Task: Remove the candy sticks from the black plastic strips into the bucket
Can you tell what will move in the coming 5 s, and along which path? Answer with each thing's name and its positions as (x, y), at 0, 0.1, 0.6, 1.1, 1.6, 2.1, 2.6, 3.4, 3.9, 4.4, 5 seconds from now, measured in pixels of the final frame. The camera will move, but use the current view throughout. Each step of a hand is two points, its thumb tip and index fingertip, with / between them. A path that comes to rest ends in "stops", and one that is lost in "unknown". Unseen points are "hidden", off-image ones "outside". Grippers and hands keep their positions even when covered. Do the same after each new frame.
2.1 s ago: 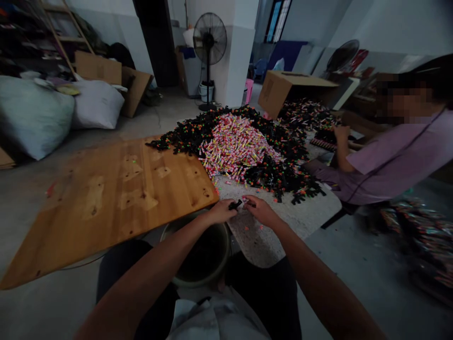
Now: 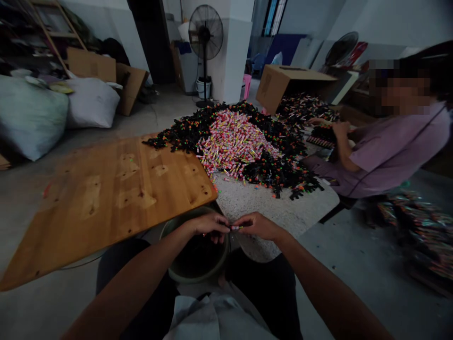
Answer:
black plastic strip: hidden hidden hidden hidden hidden (217, 191) (221, 195) (223, 200) (220, 215) hidden hidden
pink striped candy stick: hidden hidden hidden hidden hidden (232, 183) (233, 189) (234, 196) (231, 216) hidden hidden
left hand: (232, 233)/(229, 234) (229, 235)/(226, 236) (224, 217)/(226, 216) (235, 198)/(237, 196) (230, 193)/(230, 187) (218, 198)/(223, 191) (228, 200)/(231, 189) (228, 204)/(231, 196) (226, 218)/(229, 214) (228, 207)/(226, 209) (246, 206)/(240, 201)
right hand: (238, 233)/(232, 228) (237, 231)/(231, 229) (238, 181)/(245, 176) (240, 206)/(236, 198) (239, 191)/(234, 188) (231, 187)/(230, 184) (235, 192)/(231, 189) (233, 197)/(231, 197) (232, 214)/(230, 218) (238, 200)/(238, 199) (248, 212)/(246, 211)

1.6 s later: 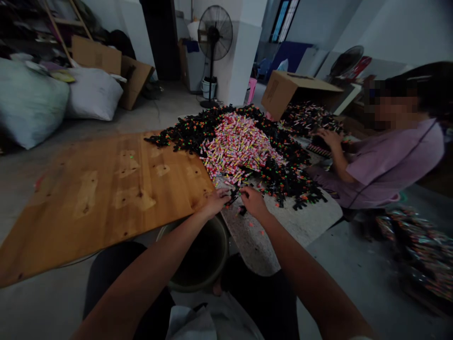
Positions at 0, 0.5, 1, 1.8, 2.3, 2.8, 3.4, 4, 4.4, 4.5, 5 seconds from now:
black plastic strip: hidden (220, 195) (225, 201) (226, 206) (222, 222) hidden hidden hidden hidden hidden hidden
pink striped candy stick: hidden (235, 188) (238, 195) (238, 202) (234, 224) hidden hidden hidden hidden hidden hidden
left hand: (233, 198)/(233, 192) (220, 203)/(227, 196) (232, 206)/(235, 195) (232, 210)/(234, 202) (228, 225)/(231, 221) (230, 213)/(227, 214) (248, 213)/(242, 207) (245, 203)/(241, 200) stops
right hand: (242, 197)/(236, 193) (234, 192)/(233, 189) (240, 199)/(235, 195) (238, 204)/(234, 203) (235, 222)/(232, 225) (241, 207)/(240, 205) (250, 220)/(248, 218) (247, 218)/(247, 217) (250, 216)/(249, 215) stops

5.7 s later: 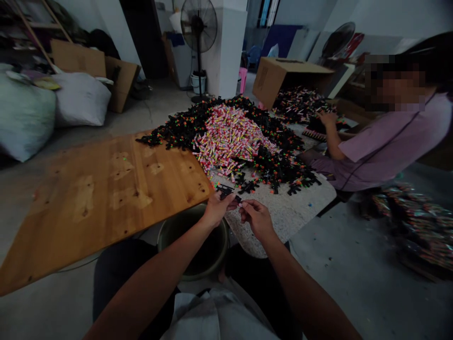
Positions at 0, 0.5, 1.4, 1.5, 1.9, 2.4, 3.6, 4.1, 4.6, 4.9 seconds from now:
bunch of black plastic strips: (226, 193) (219, 196) (220, 198) (220, 198) (220, 197) (214, 200) (215, 205) (202, 219) hidden hidden
pink striped candy stick: (241, 204) (239, 206) (238, 207) (237, 207) (239, 207) (233, 207) (233, 208) (213, 236) hidden hidden
left hand: (237, 194)/(233, 195) (227, 195)/(224, 197) (230, 198)/(227, 198) (230, 198)/(227, 199) (231, 197)/(228, 200) (223, 200)/(221, 202) (228, 205)/(224, 207) (211, 224)/(208, 226) (232, 207)/(230, 199) (231, 205)/(229, 198)
right hand: (243, 203)/(242, 204) (241, 205)/(240, 203) (239, 208)/(239, 207) (239, 208)/(239, 207) (240, 205)/(240, 206) (234, 206)/(233, 208) (236, 206)/(237, 207) (243, 196)/(242, 197) (236, 189)/(241, 191) (229, 177)/(233, 177)

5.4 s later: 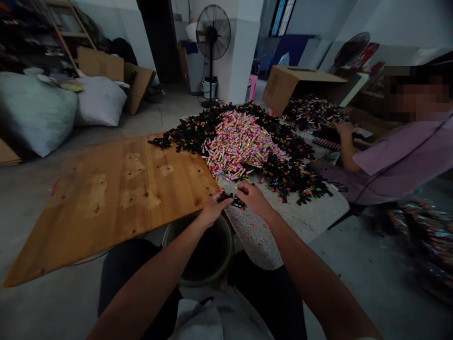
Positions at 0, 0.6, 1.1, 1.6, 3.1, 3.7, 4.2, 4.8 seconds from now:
black plastic strip: (225, 197) (228, 197) (227, 197) (228, 204) (214, 233) hidden hidden hidden
pink striped candy stick: (242, 190) (240, 194) (240, 198) (241, 205) (223, 237) hidden hidden hidden
left hand: (233, 200)/(231, 197) (233, 204)/(235, 199) (234, 200)/(236, 196) (234, 208)/(237, 208) (219, 233)/(219, 234) (240, 195)/(237, 192) (235, 192)/(235, 187) (226, 195)/(225, 197)
right hand: (237, 190)/(235, 190) (238, 197)/(237, 193) (240, 200)/(234, 199) (240, 207)/(238, 211) (246, 192)/(246, 193) (239, 177)/(241, 181) (237, 178)/(242, 175) (230, 184)/(230, 183)

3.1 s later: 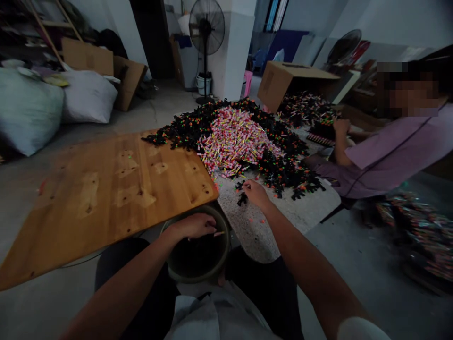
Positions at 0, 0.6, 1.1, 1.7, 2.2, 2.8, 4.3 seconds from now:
black plastic strip: hidden hidden hidden (211, 191) (220, 195) (219, 209) hidden
pink striped candy stick: hidden hidden hidden (224, 177) (230, 193) (230, 210) hidden
left hand: (216, 229)/(216, 230) (236, 192)/(233, 188) (231, 189)/(232, 184) (222, 192)/(221, 194) (228, 199)/(229, 203) (229, 211)/(225, 216) (230, 186)/(230, 181)
right hand: (242, 189)/(242, 189) (235, 173)/(237, 177) (233, 174)/(238, 172) (226, 181)/(226, 180) (231, 193)/(229, 192) (233, 211)/(228, 210) (252, 204)/(250, 203)

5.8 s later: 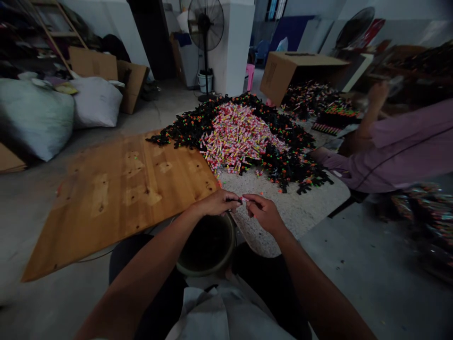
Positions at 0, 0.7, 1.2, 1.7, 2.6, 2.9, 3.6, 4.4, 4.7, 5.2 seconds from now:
black plastic strip: (234, 200) (226, 211) hidden hidden hidden hidden hidden hidden hidden hidden
pink striped candy stick: (245, 200) (236, 213) hidden hidden hidden hidden hidden hidden hidden hidden
black plastic strip: hidden hidden hidden (245, 193) (248, 189) (240, 202) (238, 200) (240, 204) (233, 205) (214, 216)
pink and yellow candy stick: hidden hidden hidden hidden (259, 183) (253, 188) (254, 194) (251, 199) (242, 201) (222, 212)
left hand: (242, 205)/(238, 211) (233, 216)/(231, 220) (222, 205)/(224, 204) (236, 176)/(240, 173) (244, 179)/(241, 181) (245, 183)/(245, 194) (248, 194)/(245, 200) (249, 208)/(244, 216) (242, 208)/(236, 216) (221, 216)/(213, 225)
right hand: (246, 202)/(242, 198) (240, 216)/(234, 216) (227, 172)/(229, 171) (242, 194)/(241, 198) (256, 185)/(255, 185) (250, 189)/(249, 188) (255, 193)/(253, 192) (250, 199)/(248, 201) (242, 199)/(239, 202) (245, 175)/(243, 185)

